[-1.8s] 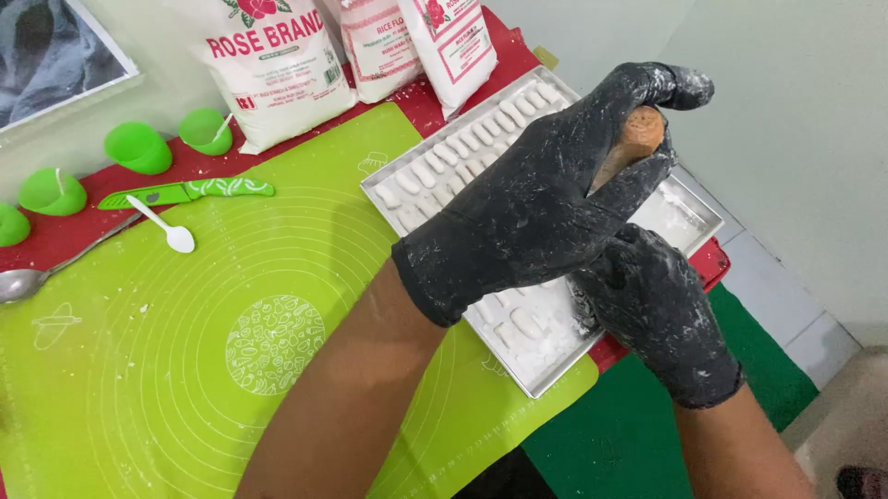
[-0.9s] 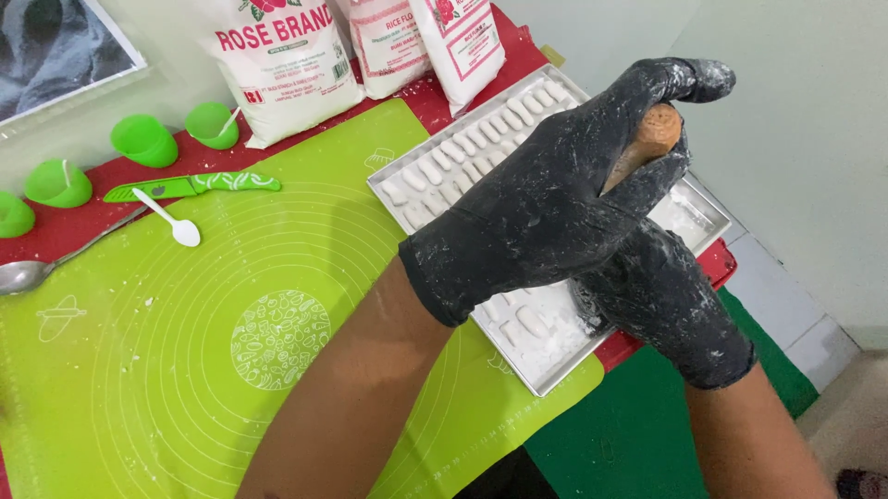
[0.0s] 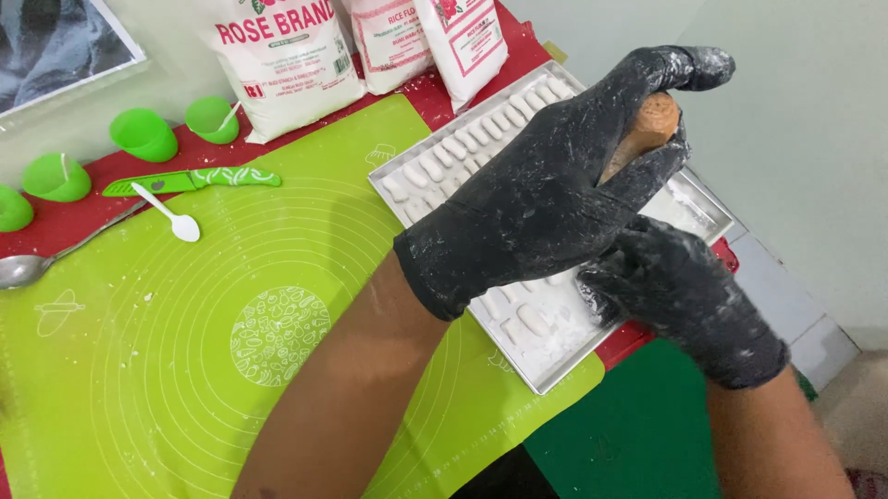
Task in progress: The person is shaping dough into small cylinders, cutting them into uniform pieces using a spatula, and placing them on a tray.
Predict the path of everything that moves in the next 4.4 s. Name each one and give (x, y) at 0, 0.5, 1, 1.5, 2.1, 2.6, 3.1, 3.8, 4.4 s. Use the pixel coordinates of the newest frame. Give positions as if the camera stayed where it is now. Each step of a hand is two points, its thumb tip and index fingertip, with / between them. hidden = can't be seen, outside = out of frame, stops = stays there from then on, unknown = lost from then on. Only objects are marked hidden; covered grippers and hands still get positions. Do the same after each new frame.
metal spatula with wooden handle: (645, 133) (626, 124) (607, 136) (732, 231) (395, 342) (349, 371) (326, 400) (301, 379) (307, 372)
left hand: (681, 145)/(716, 63) (666, 134)/(699, 48) (631, 151)/(679, 93) (776, 259)/(846, 195) (268, 397)/(268, 317) (229, 345)/(264, 337) (213, 367)/(230, 340) outside outside
right hand: (584, 274)/(576, 238) (561, 297)/(568, 267) (612, 244)/(632, 207) (641, 245)/(650, 222) (450, 352)/(442, 335) (380, 407)/(366, 353) (357, 431)/(341, 385) (323, 425)/(324, 367) (329, 415)/(324, 373)

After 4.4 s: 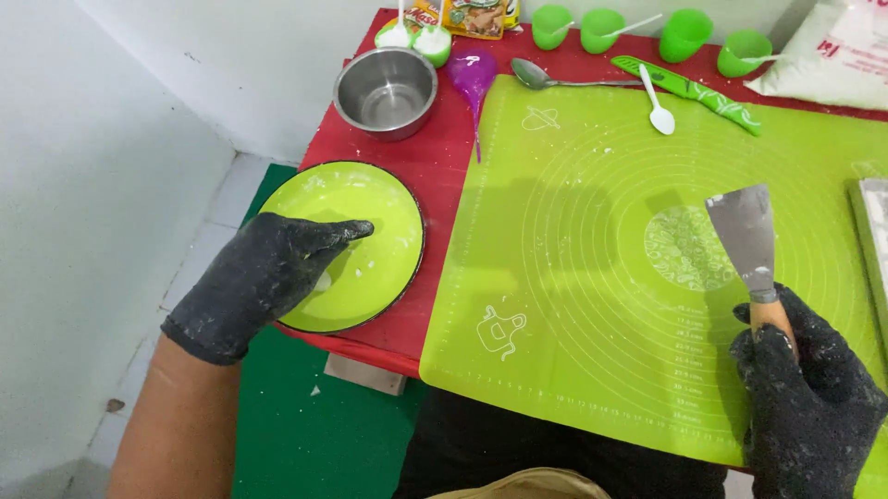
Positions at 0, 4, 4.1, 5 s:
metal spatula with wooden handle: (760, 288) (687, 294) stops
lime green bowl with black rim: (343, 247) (343, 247) (343, 247) (323, 244)
small white dough piece: hidden outside outside (323, 263)
right hand: (761, 332)/(765, 300) outside outside (348, 227)/(343, 190)

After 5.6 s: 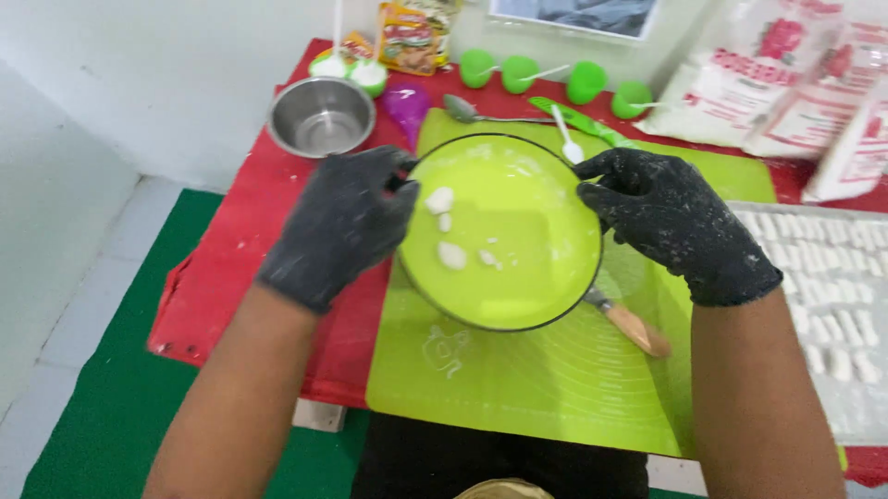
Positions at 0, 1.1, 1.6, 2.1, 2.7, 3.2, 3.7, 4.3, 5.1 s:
metal spatula with wooden handle: (617, 316) (613, 229) (560, 157) (505, 129) (516, 133) stops
lime green bowl with black rim: (499, 231) (502, 272) (530, 285) (518, 280) (528, 283) (535, 279) (531, 288) stops
clump of white dough scraps: (445, 226) (460, 255) (481, 268) (468, 264) (482, 282) (483, 296) (494, 292) stops
small white dough piece: (488, 258) (491, 292) (515, 303) (514, 305) (514, 305) (514, 305) (514, 305) hidden hidden
left hand: (409, 181)/(414, 178) (470, 200)/(456, 196) (494, 198)/(476, 211) (431, 92)/(449, 85) (498, 203)/(499, 198) (498, 197)/(501, 191) (498, 210)/(506, 201) stops
right hand: (580, 192)/(572, 183) (622, 244)/(627, 227) (572, 170)/(576, 153) (509, 130)/(509, 116) (473, 315)/(463, 240) (479, 326)/(469, 272) (534, 320)/(494, 273) (498, 316)/(490, 279) (573, 302)/(545, 274)

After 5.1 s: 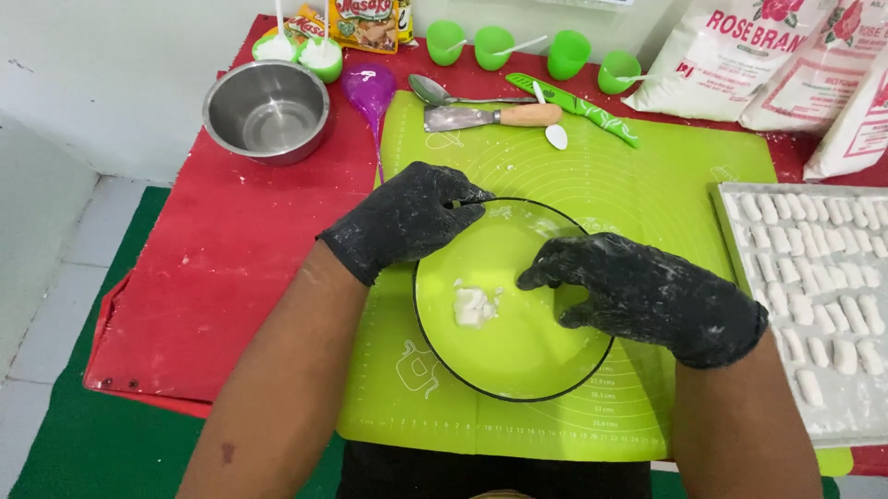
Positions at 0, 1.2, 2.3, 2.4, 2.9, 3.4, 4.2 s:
clump of white dough scraps: (472, 306) hidden hidden (483, 337) (502, 294) (520, 252) (544, 264)
right hand: (561, 314)/(529, 283) (514, 349)/(478, 323) (535, 342)/(503, 310) (492, 342)/(463, 325) (538, 183)/(544, 235) (509, 252)/(496, 231) (525, 247)/(512, 265)

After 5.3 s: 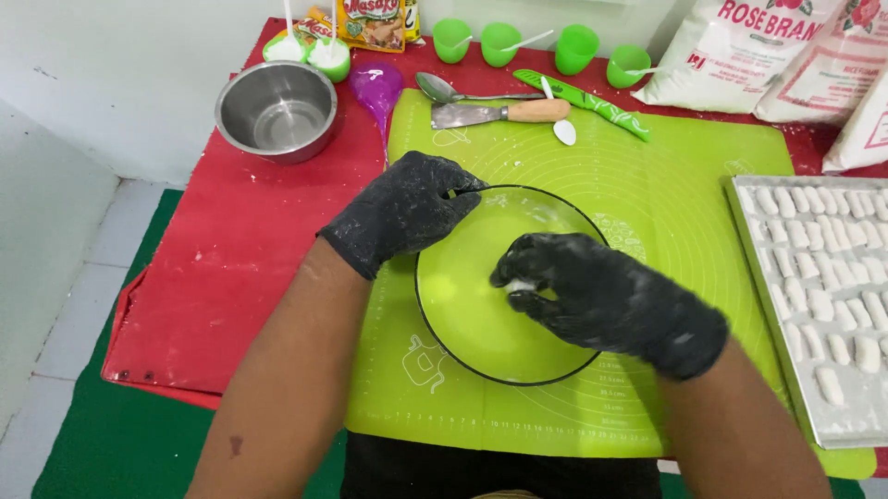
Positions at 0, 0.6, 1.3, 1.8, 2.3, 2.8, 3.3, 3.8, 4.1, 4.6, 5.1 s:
clump of white dough scraps: (520, 287) hidden hidden hidden hidden (520, 257) (533, 238) (546, 219) (555, 207) (551, 217) (547, 227)
left hand: (483, 188)/(486, 178) (484, 186)/(486, 178) (471, 190)/(479, 182) (481, 186)/(481, 177) (470, 185)/(451, 200) (470, 187)/(472, 190) (469, 192)/(476, 183) (475, 187)/(476, 177) (484, 185)/(484, 180) (484, 184)/(484, 178) (467, 191)/(474, 191)
right hand: (510, 287)/(497, 265) (587, 179)/(589, 225) (556, 314)/(557, 275) (517, 276)/(515, 250) (541, 354)/(509, 327) (508, 248)/(485, 228) (566, 196)/(581, 266) (592, 156)/(602, 230) (540, 196)/(532, 182) (586, 163)/(572, 212) (535, 211)/(519, 211)

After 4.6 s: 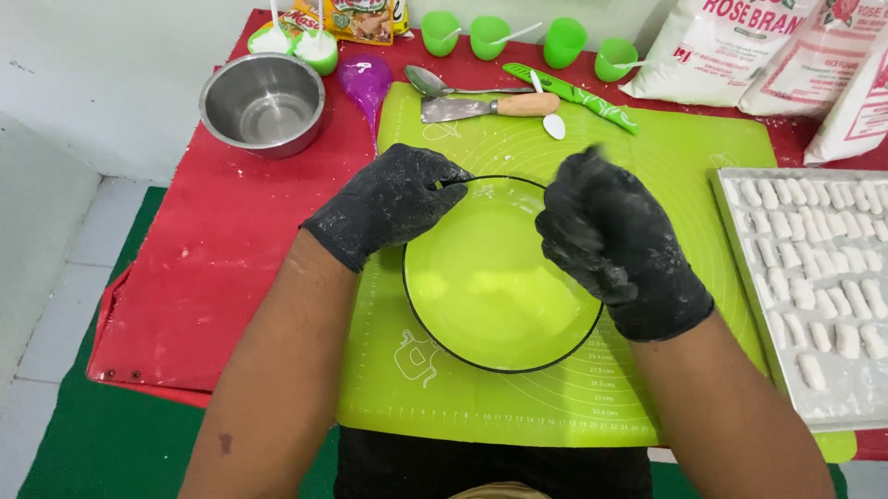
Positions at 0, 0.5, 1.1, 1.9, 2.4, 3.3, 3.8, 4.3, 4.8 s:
clump of white dough scraps: (542, 211) (539, 220) (549, 207) (564, 189) hidden hidden (557, 203) (536, 222) (515, 242)
left hand: (476, 178)/(475, 172) (459, 186)/(465, 186) (499, 190)/(531, 167) (484, 173)/(508, 159) (466, 184)/(474, 176) (468, 178)/(470, 171) stops
right hand: (577, 156)/(564, 205) (527, 205)/(510, 205) (577, 162)/(583, 248) (545, 214)/(545, 200) (503, 259)/(466, 231) (564, 157)/(571, 236) (555, 170)/(540, 176) (622, 122)/(613, 207) (493, 265)/(482, 228)

